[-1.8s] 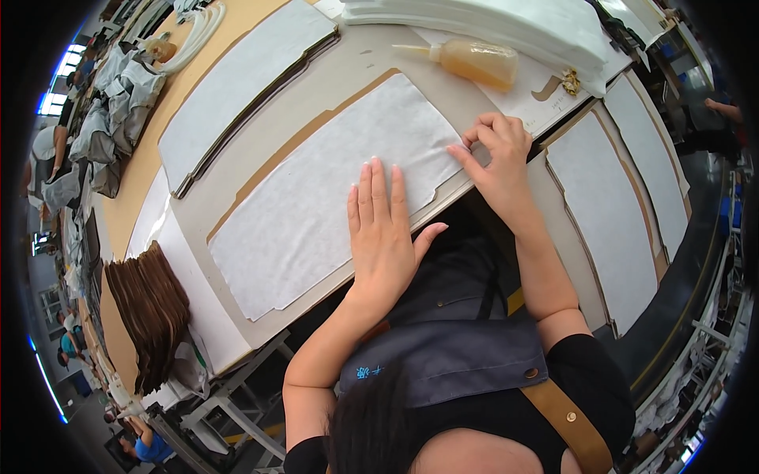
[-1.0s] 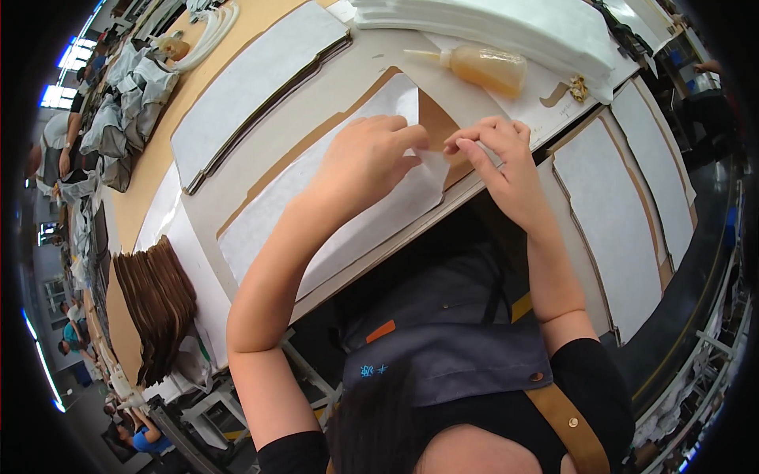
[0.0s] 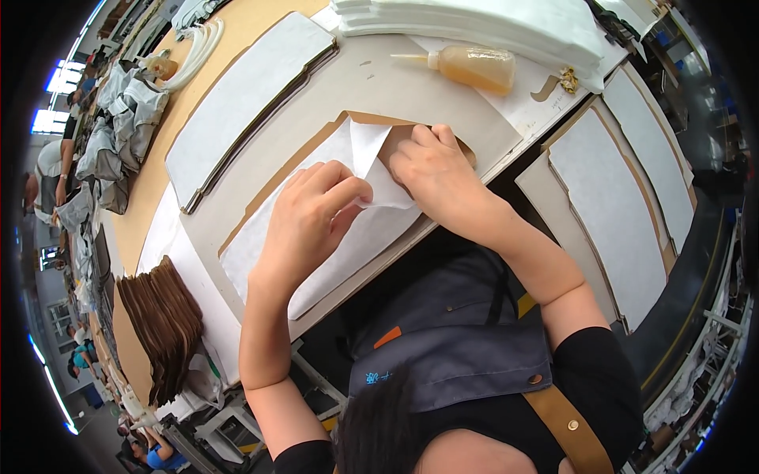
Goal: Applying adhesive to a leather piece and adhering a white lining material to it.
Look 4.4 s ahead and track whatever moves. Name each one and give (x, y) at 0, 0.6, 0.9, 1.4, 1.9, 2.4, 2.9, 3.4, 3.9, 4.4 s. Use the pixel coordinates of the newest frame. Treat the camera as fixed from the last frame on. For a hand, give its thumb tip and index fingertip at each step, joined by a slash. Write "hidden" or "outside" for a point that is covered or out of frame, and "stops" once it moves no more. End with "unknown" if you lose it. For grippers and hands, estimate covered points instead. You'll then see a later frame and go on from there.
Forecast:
brown leather panel with white lining: (344, 219) (332, 205) (332, 206) (335, 206) (338, 203) stops
left hand: (349, 207)/(360, 199) (394, 185)/(401, 126) (422, 240)/(394, 173) (435, 250)/(410, 182) (445, 250)/(438, 186) (454, 249)/(439, 178) (445, 237)/(433, 176) (386, 232)/(369, 185) (391, 206)/(377, 159) (426, 145)/(416, 100)
right hand: (408, 172)/(409, 178) (461, 126)/(455, 112) (471, 127)/(481, 124) (460, 150)/(472, 147) (459, 151)/(473, 147) (460, 150)/(474, 147) (432, 183)/(426, 141) (382, 210)/(384, 144) (434, 176)/(464, 107) (448, 214)/(456, 155)

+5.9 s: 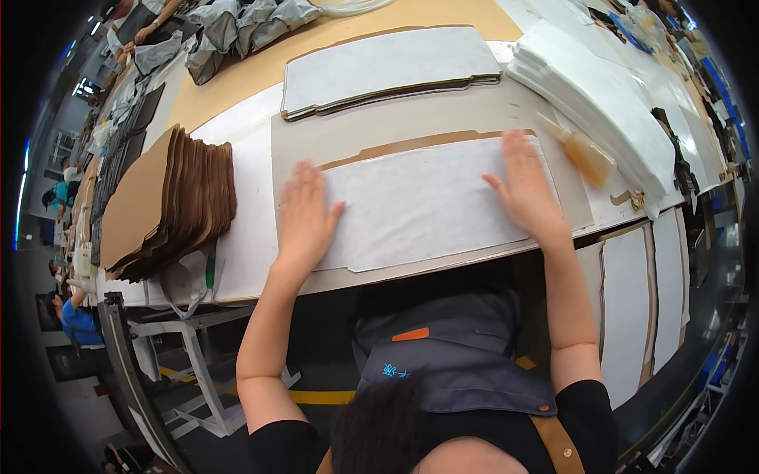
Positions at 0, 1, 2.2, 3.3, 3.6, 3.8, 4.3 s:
brown leather panel with white lining: (427, 201) (427, 201) (432, 198) (442, 226) (449, 223) (535, 196) (687, 286)
left hand: (337, 202)/(321, 167) (399, 305)/(377, 257) (312, 174)/(305, 169) (307, 149)/(316, 149) (324, 201)/(327, 187) (400, 133)/(387, 136) (691, 204)/(692, 187)
right hand: (489, 172)/(514, 131) (486, 270)/(491, 221) (570, 203)/(565, 188) (568, 212)/(550, 215) (558, 241)/(552, 247) (631, 255)/(621, 251) (690, 363)/(688, 355)

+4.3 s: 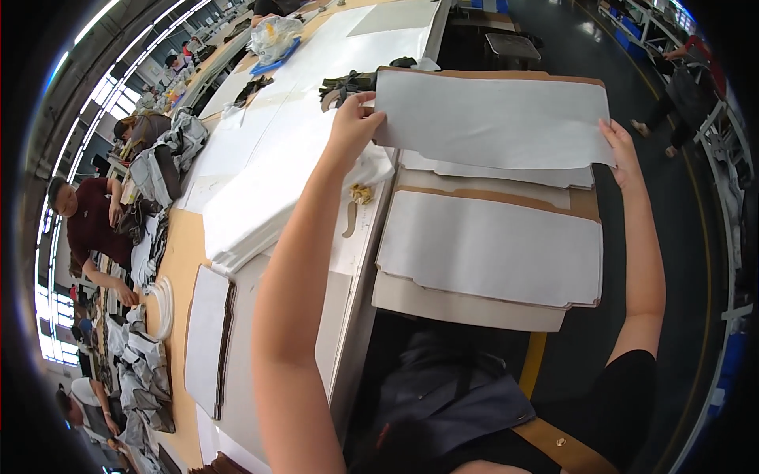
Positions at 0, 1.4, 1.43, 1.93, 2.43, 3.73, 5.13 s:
brown leather panel with white lining: (496, 121) (500, 150) (499, 148) (484, 140) stops
left hand: (384, 112)/(374, 98) (403, 156)/(409, 144) (403, 157)/(409, 143) (501, 262)/(490, 240) (403, 301)/(402, 275) (280, 396)/(258, 380) outside
right hand: (599, 120)/(589, 119) (593, 154)/(603, 139) (594, 153)/(604, 137) (554, 186)/(475, 178) (442, 254)/(368, 239) (273, 325)/(249, 357) (311, 403)/(299, 401)

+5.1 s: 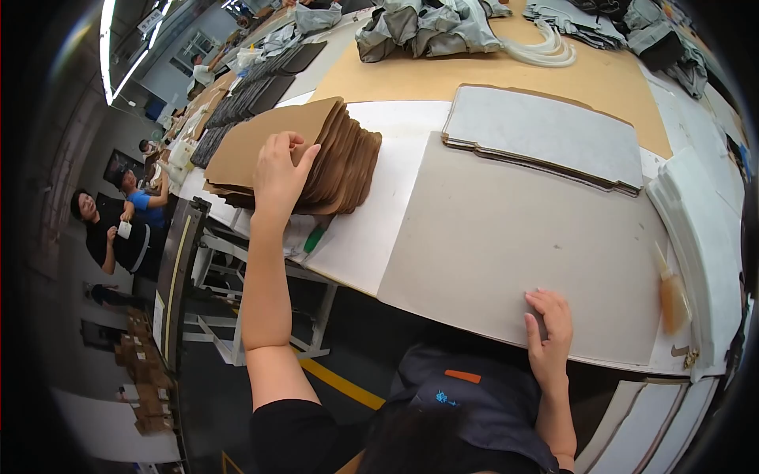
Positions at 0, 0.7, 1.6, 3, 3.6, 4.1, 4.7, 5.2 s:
plain brown leather panel: (267, 140) (268, 136) (272, 137) (337, 204) (513, 271) (536, 271) (530, 281) (530, 281)
left hand: (310, 145)/(295, 142) (301, 146)/(294, 144) (287, 166)/(276, 158) (294, 285)/(291, 250) (391, 252)/(391, 233) (418, 267)/(420, 244) (434, 222)/(439, 203) (442, 201)/(441, 195)
right hand: (530, 315)/(531, 299) (528, 318)/(531, 300) (528, 318)/(529, 301) (424, 229)/(413, 217) (612, 315)/(611, 292) (629, 309)/(647, 293) (675, 304)/(688, 306) (685, 313)/(705, 309)

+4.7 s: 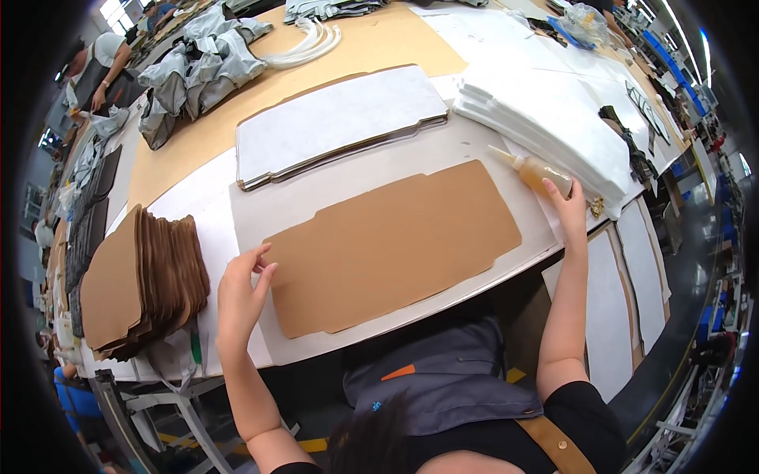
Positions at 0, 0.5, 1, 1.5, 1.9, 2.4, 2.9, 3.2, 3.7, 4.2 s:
squeeze bottle of amber glue: (543, 178) (550, 180) (542, 180) (543, 182) (539, 184) (507, 194) (455, 209) (411, 221) (340, 241) (285, 249)
left hand: (271, 269)/(266, 249) (270, 245)/(266, 239) (257, 236)/(257, 231) (247, 232)/(250, 232) (246, 232)/(249, 233) (244, 233)/(247, 233) (242, 232)/(245, 230) (238, 234)/(241, 231) (227, 237)/(228, 232) (225, 236)/(226, 230)
right hand: (545, 180)/(560, 172) (559, 182)/(578, 165) (553, 183)/(572, 166) (552, 183)/(571, 166) (547, 188)/(568, 168) (514, 204)/(541, 177) (458, 226)/(489, 187) (416, 241)/(445, 195) (352, 266)/(367, 214) (305, 272)/(299, 221)

